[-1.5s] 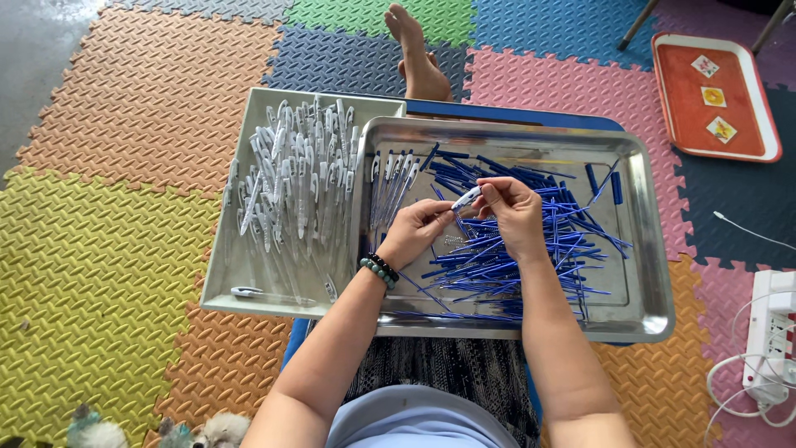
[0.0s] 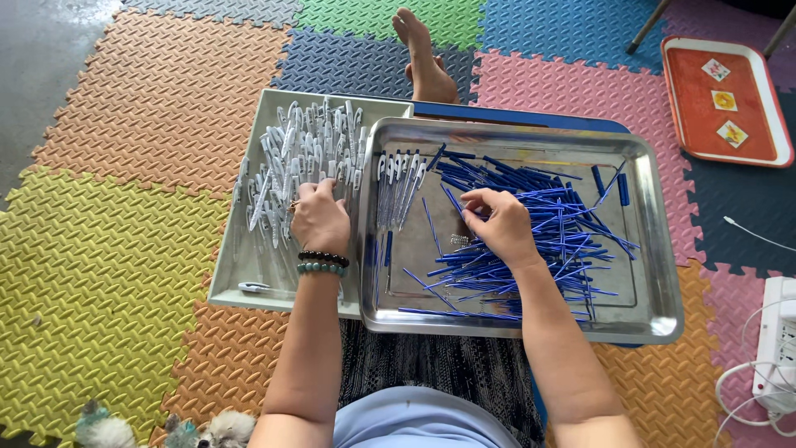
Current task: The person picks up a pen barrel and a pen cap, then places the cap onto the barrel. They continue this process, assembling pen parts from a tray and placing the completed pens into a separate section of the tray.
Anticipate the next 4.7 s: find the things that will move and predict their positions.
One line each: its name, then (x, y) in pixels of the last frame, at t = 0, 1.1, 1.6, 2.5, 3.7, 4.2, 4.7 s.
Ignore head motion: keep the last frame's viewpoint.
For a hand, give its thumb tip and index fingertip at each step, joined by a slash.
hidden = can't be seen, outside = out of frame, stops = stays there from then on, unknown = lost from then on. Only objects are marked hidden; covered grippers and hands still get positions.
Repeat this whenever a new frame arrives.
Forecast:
clear pen barrel with white clip: hidden (459, 193) (468, 216) (453, 198) (457, 209) (464, 219) (464, 217)
thin blue ink refill: hidden hidden hidden hidden (514, 174) (526, 172) (498, 181)
left hand: (342, 205)/(334, 189) (457, 201)/(462, 178) (461, 224)/(475, 198) (447, 204)/(459, 178) (455, 213)/(469, 194) (460, 225)/(476, 206) (460, 224)/(476, 205)
right hand: (462, 216)/(462, 202) (506, 174)/(513, 170) (498, 179)/(507, 176) (480, 194)/(483, 193) (512, 182)/(555, 148) (525, 176)/(574, 149) (497, 183)/(520, 160)

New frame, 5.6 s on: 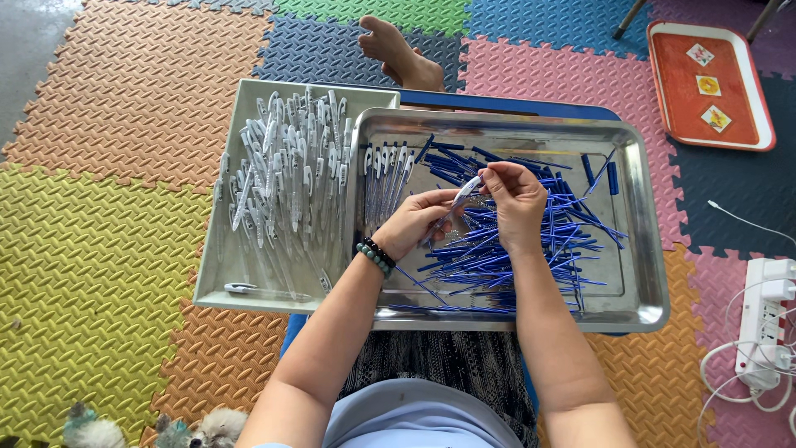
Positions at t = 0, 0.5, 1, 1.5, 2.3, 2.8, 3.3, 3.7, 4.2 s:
clear pen barrel with white clip: (453, 205) (452, 206) (428, 180) (420, 172) (434, 188) (452, 197) stops
thin blue ink refill: (453, 207) (449, 211) (425, 190) hidden hidden hidden hidden hidden hidden
short blue pen cap: hidden hidden (449, 176) (451, 178) (465, 186) (491, 168) (488, 169) (486, 170) (480, 179)
left hand: (449, 211)/(465, 191) (449, 211)/(464, 191) (427, 183)/(436, 162) (427, 181)/(424, 161) (433, 185)/(442, 178) (449, 202)/(455, 191) stops
right hand: (484, 170)/(488, 167) (481, 172)/(481, 172) (460, 182)/(457, 177) (453, 184)/(453, 183) (463, 185)/(468, 164) (495, 167)/(511, 156) (482, 172)/(499, 159) (482, 173)/(499, 159) (491, 171)/(489, 172)

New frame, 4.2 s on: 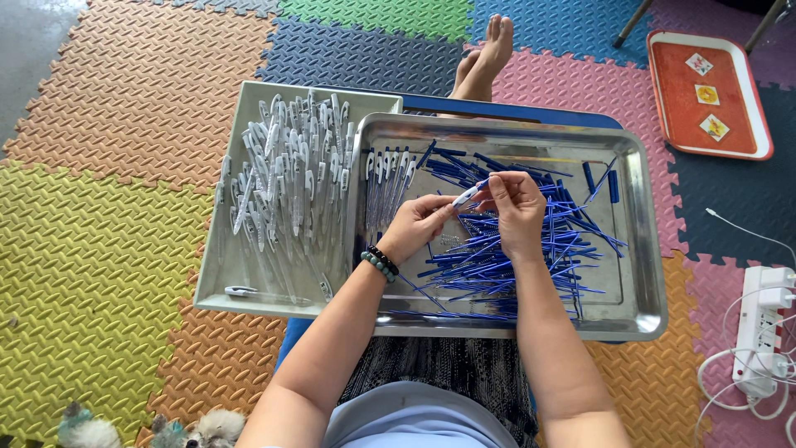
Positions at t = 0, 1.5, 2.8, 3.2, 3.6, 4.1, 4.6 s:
clear pen barrel with white clip: (455, 203) (372, 167) hidden hidden hidden hidden hidden
clear pen barrel with white clip: hidden hidden (432, 184) (436, 203) (432, 199) (430, 200) (448, 212)
left hand: (449, 207)/(457, 199) (385, 178)/(380, 165) (452, 182)/(447, 183) (457, 206)/(458, 195) (455, 201)/(454, 187) (458, 208)/(455, 187) (449, 200)/(459, 199)
right hand: (495, 177)/(492, 177) (469, 191)/(473, 191) (468, 186)/(474, 199) (456, 191)/(456, 206) (457, 192)/(455, 203) (471, 183)/(471, 187) (476, 182)/(482, 180)

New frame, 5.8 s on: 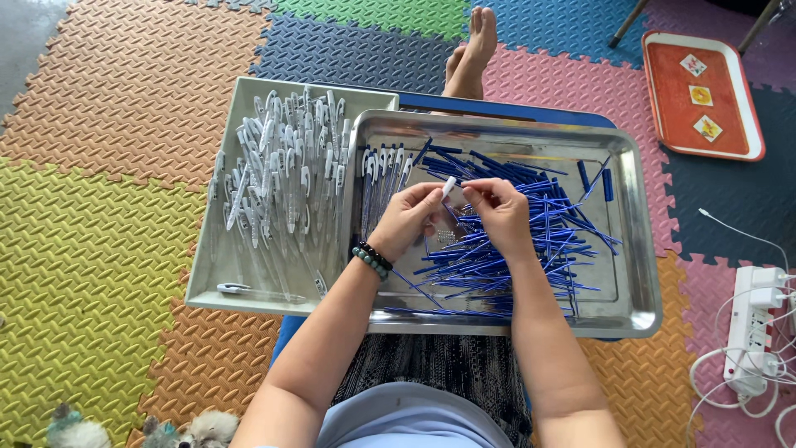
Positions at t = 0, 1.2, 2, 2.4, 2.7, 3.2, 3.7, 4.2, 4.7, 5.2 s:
clear pen barrel with white clip: (440, 199) (445, 212) (448, 229) (450, 231) (451, 223) (446, 220) (430, 201) (421, 196) (433, 217) (420, 203)
thin blue ink refill: hidden (489, 191) (503, 180) (494, 180) (478, 186) (445, 223) (429, 209) (420, 205) (431, 222) hidden
short blue pen cap: hidden hidden hidden hidden hidden hidden hidden (445, 240) (466, 195) (457, 205)
left hand: (439, 189)/(448, 185) (448, 202)/(458, 197) (455, 219)/(468, 197) (457, 222)/(469, 202) (454, 215)/(467, 197) (450, 208)/(462, 192) (429, 186)/(437, 170) (421, 181)/(428, 165) (439, 202)/(449, 188) (442, 199)/(442, 194)
right hand: (462, 190)/(463, 186) (490, 183)/(516, 149) (518, 172)/(544, 149) (500, 177)/(522, 154) (480, 183)/(494, 164) (468, 186)/(469, 182) (445, 219)/(451, 212) (433, 250)/(437, 240) (468, 194)/(471, 171) (450, 210)/(456, 191)

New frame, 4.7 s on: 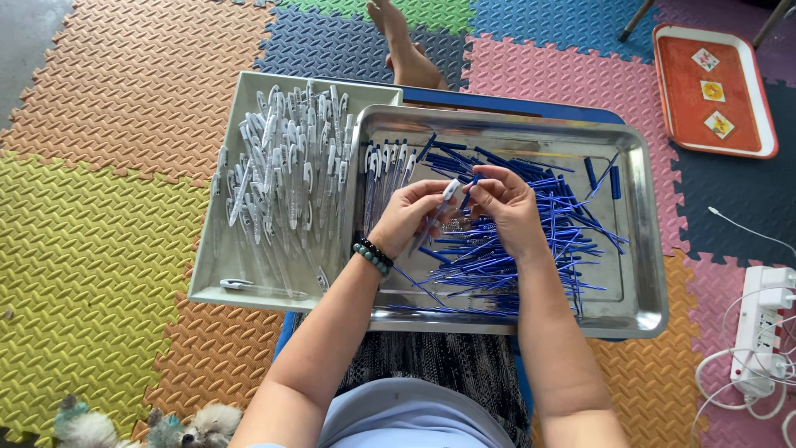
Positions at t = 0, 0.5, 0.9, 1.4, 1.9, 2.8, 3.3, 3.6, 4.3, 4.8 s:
clear pen barrel with white clip: (437, 213) (423, 198) (429, 199) (446, 210) (452, 210) (450, 212) (448, 213) stops
short blue pen cap: (470, 190) (460, 200) (465, 194) (483, 183) (483, 182) (484, 181) (479, 184) (475, 184) stops
left hand: (443, 197)/(453, 183) (446, 194)/(446, 189) (447, 192)/(450, 192) (449, 208)/(466, 200) (455, 210)/(464, 195) (455, 211)/(463, 195) (456, 209)/(464, 193) (455, 207)/(463, 191) stops
right hand: (472, 189)/(475, 166) (453, 205)/(460, 186) (471, 190)/(475, 179) (487, 175)/(497, 167) (483, 176)/(493, 169) (486, 179)/(488, 168) (485, 178)/(485, 172) (478, 181)/(477, 180) (474, 181)/(470, 180) (470, 185)/(466, 179)

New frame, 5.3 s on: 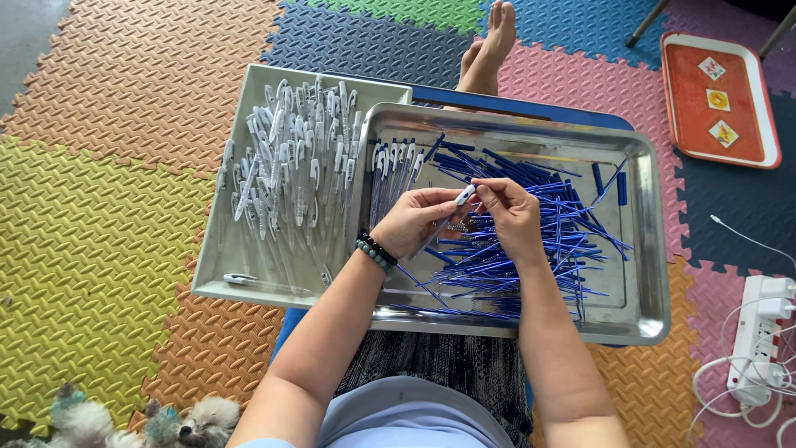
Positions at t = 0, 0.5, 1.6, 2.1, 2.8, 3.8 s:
clear pen barrel with white clip: (449, 214) (449, 218) (449, 222) (449, 221) (381, 162) (377, 179)
left hand: (458, 204)/(466, 192) (457, 205)/(468, 193) (459, 211)/(470, 198) (457, 208)/(469, 197) (397, 176)/(391, 153) (348, 161)/(345, 157)
right hand: (477, 186)/(473, 182) (480, 187)/(475, 185) (478, 188)/(479, 192) (480, 186)/(475, 186) (451, 204)/(456, 201) (462, 191)/(456, 186)

